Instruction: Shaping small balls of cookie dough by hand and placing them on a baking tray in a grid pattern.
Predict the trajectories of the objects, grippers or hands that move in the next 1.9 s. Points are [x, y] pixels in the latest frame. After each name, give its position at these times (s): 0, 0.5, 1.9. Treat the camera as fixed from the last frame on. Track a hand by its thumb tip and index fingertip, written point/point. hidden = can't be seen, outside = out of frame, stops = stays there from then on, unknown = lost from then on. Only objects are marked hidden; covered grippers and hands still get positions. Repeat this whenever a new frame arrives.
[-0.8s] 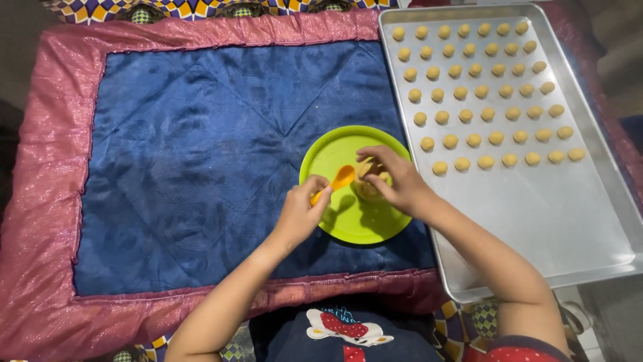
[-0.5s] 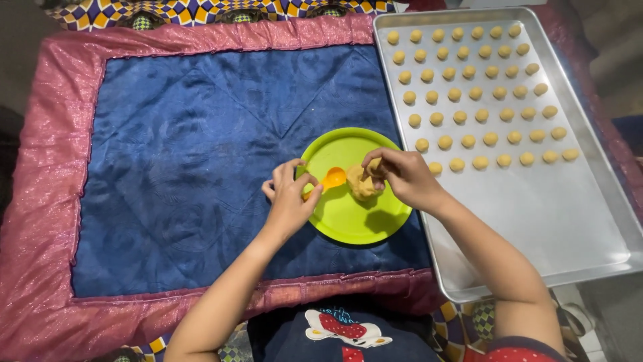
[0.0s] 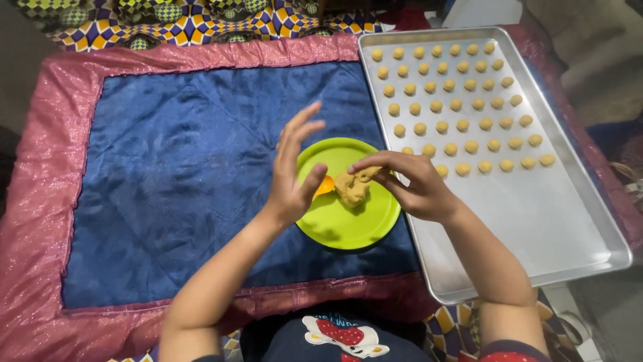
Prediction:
left hand: [327, 168]/[328, 122] [351, 116]/[358, 106] [361, 163]/[384, 151]
right hand: [372, 176]/[355, 162] [373, 161]/[375, 110] [353, 197]/[337, 145]

